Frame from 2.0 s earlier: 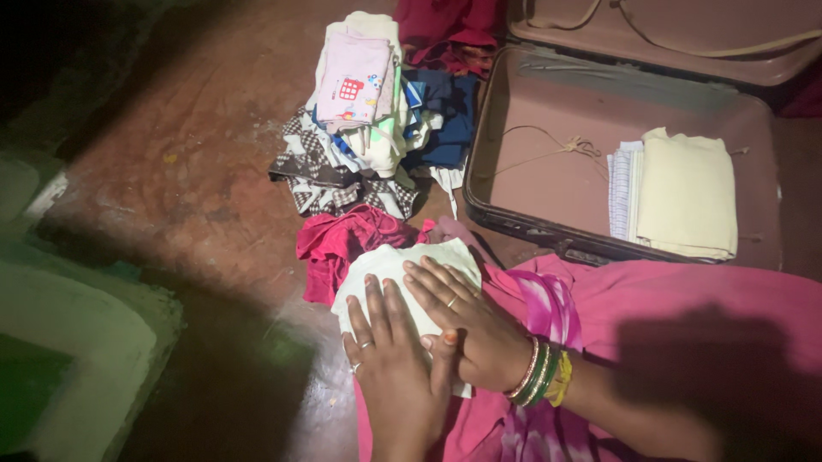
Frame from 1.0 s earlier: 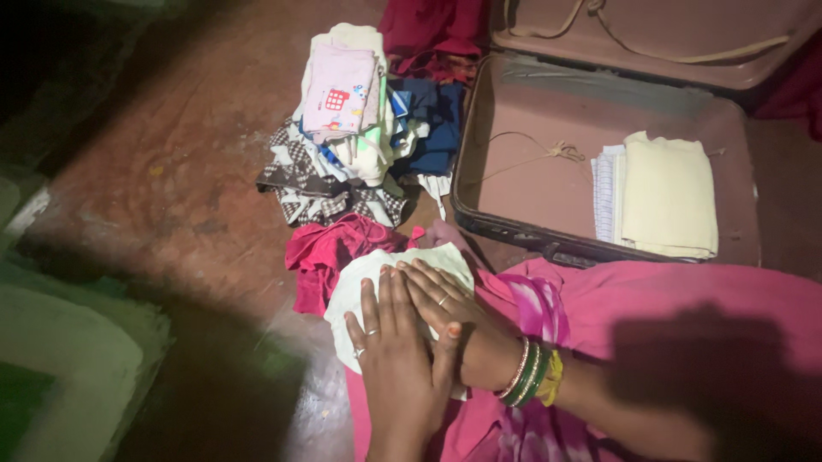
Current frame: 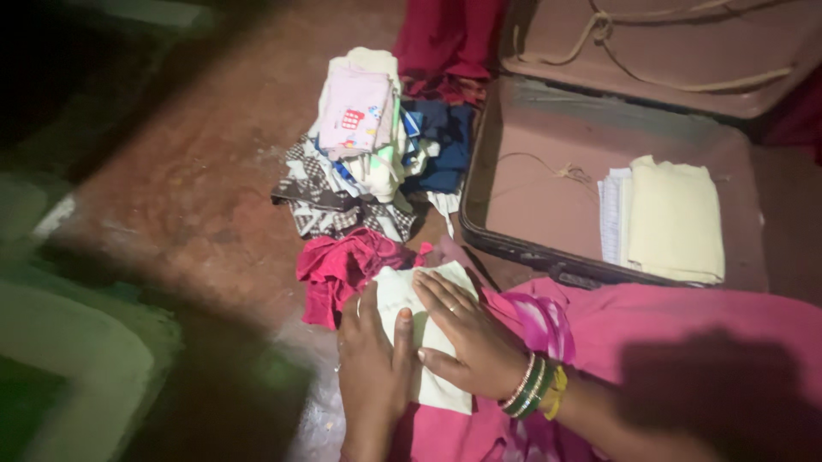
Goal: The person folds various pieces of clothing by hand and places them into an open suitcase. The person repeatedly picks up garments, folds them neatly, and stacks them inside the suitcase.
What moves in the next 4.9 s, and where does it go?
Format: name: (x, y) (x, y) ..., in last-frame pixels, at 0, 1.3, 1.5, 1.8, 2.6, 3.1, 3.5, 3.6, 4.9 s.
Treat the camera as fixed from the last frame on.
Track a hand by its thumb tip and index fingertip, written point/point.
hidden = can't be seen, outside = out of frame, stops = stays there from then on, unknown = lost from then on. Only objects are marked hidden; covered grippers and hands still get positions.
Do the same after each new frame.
small white garment: (421, 331) (423, 332) (416, 324) (407, 312) (416, 325) (412, 321) (416, 332) (416, 333) (409, 333)
left hand: (407, 311)/(368, 283) (398, 313)/(354, 288) (424, 315)/(365, 283) (442, 309)/(382, 271) (392, 311)/(335, 286) (440, 318)/(382, 279) (401, 312)/(345, 285) (391, 315)/(340, 291) (381, 331)/(335, 302)
right hand: (422, 353)/(418, 279) (430, 314)/(431, 263) (430, 307)/(431, 253) (413, 319)/(401, 264) (435, 295)/(440, 254) (419, 326)/(414, 266) (431, 309)/(430, 265) (434, 309)/(433, 267) (428, 322)/(431, 265)

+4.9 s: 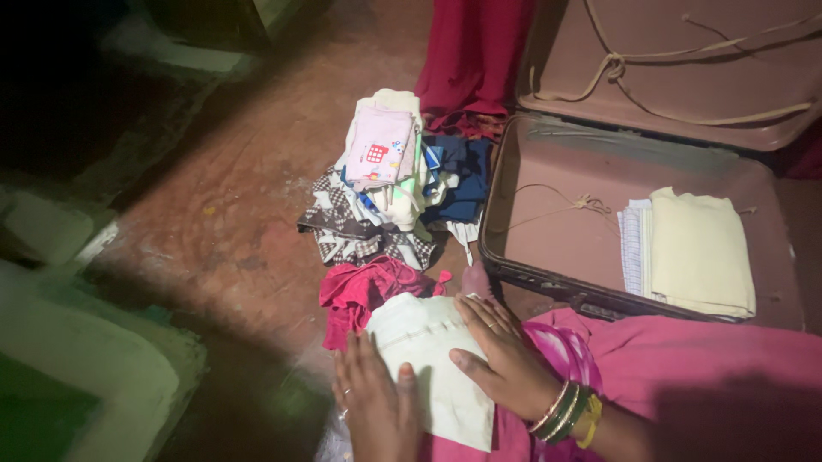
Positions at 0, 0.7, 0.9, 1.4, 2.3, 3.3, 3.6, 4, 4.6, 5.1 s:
small white garment: (434, 364) (431, 361) (436, 361) (437, 356) (441, 347) (489, 329) (506, 324) (443, 319) (424, 371) (444, 377)
left hand: (407, 361)/(363, 330) (456, 363)/(397, 317) (421, 361)/(376, 325) (503, 425)/(410, 348) (477, 393)/(467, 338) (585, 312)/(587, 241) (468, 324)/(487, 254) (347, 346)/(382, 276) (325, 410)/(352, 386) (368, 413)/(352, 380)
right hand: (454, 354)/(458, 296) (442, 360)/(439, 300) (453, 348)/(454, 297) (487, 356)/(471, 305) (485, 403)/(465, 324) (517, 362)/(517, 308) (534, 351)/(523, 295) (538, 331)/(488, 293) (513, 391)/(472, 352) (512, 412)/(482, 329)

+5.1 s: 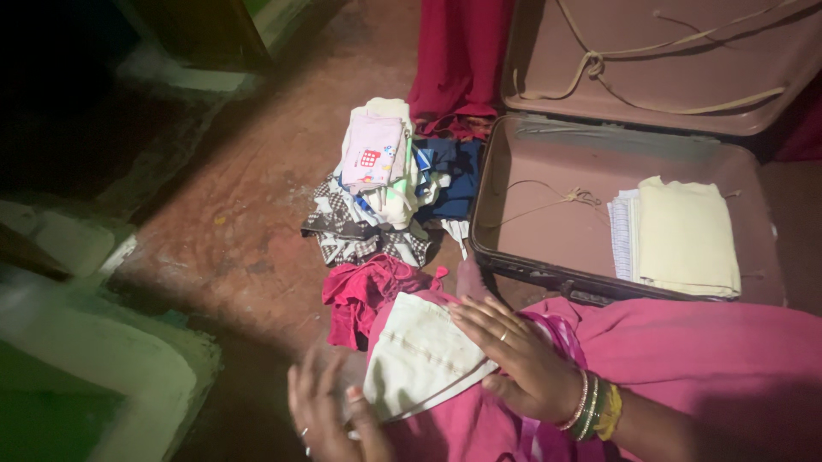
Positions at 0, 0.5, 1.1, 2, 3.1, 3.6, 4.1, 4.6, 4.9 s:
small white garment: (421, 357) (423, 353) (420, 350) (425, 342) (424, 350) (454, 342) (494, 287) (544, 217) (562, 188)
left hand: (353, 396)/(339, 366) (459, 383)/(392, 334) (432, 377)/(372, 344) (473, 374)/(403, 332) (401, 361)/(383, 349) (424, 349)/(407, 325) (467, 320)/(443, 276) (495, 236)/(498, 217) (517, 204)/(531, 180)
right hand: (484, 385)/(457, 311) (456, 392)/(420, 330) (457, 387)/(445, 316) (451, 383)/(428, 317) (442, 338)/(428, 285) (466, 328)/(431, 289) (521, 277)/(497, 256) (568, 218)/(547, 201) (587, 193)/(571, 180)

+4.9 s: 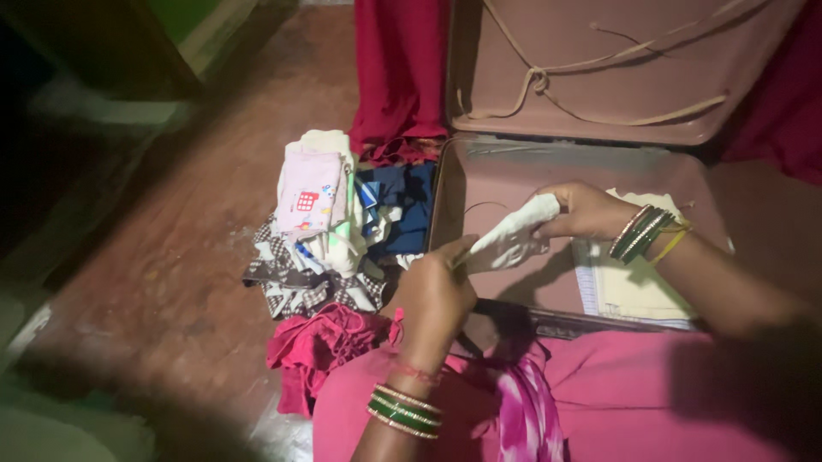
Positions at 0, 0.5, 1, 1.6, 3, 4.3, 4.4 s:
small white garment: (510, 237) (541, 199) (535, 200) (539, 219) (542, 229) stops
left hand: (460, 265)/(473, 236) (504, 232)/(518, 207) (513, 236)/(519, 230) (530, 254)/(533, 254) (543, 279)/(546, 269) (555, 273)/(550, 268) (552, 276)/(549, 268)
right hand: (538, 236)/(521, 222) (564, 200)/(555, 191) (566, 195)/(553, 194) (577, 218)/(561, 220) (573, 218)/(553, 221) (550, 235)/(535, 218) (550, 238)/(534, 218)

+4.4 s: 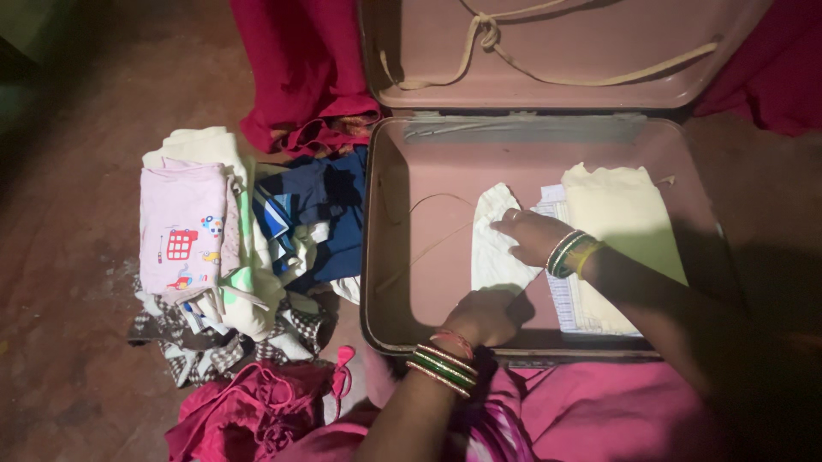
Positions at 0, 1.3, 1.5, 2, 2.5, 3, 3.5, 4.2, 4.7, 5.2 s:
left hand: (523, 317)/(518, 300) (532, 310)/(512, 307) (524, 303)/(502, 284) (422, 268)/(387, 214) (226, 304)/(141, 275) (166, 310)/(132, 300) (111, 305)/(121, 283) (60, 322)/(106, 286) (76, 307)/(113, 276) (67, 306)/(107, 284)
right hand: (514, 251)/(492, 225) (506, 253)/(491, 232) (497, 250)/(484, 233) (446, 267)/(432, 239) (311, 304)/(285, 272) (207, 323)/(161, 289) (183, 334)/(136, 309) (166, 341)/(119, 307) (162, 338)/(111, 302) (178, 342)/(118, 304)

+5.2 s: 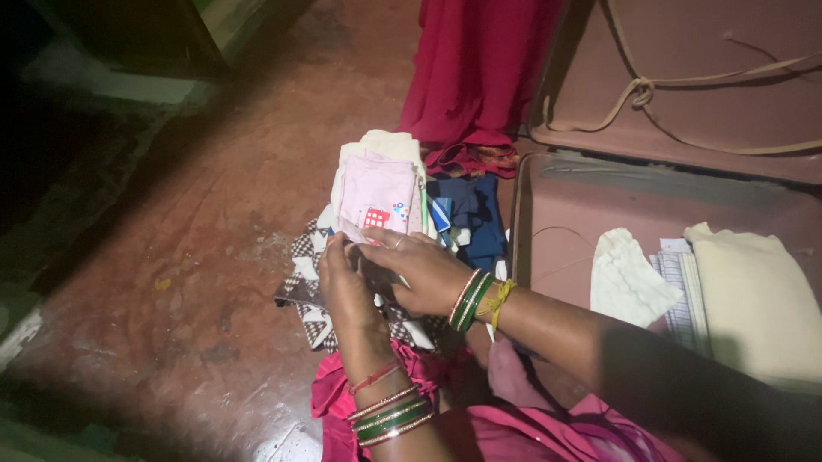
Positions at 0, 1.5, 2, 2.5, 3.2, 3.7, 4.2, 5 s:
light pink garment with red print: (378, 203) (373, 193) (392, 264) (440, 458) outside outside stops
left hand: (332, 238)/(344, 231) (328, 230)/(338, 216) (288, 377)/(311, 305) outside/(375, 453) outside outside outside outside
right hand: (392, 287)/(360, 246) (409, 234)/(411, 167) (488, 295)/(487, 206) outside/(568, 453) outside outside outside/(502, 440) outside

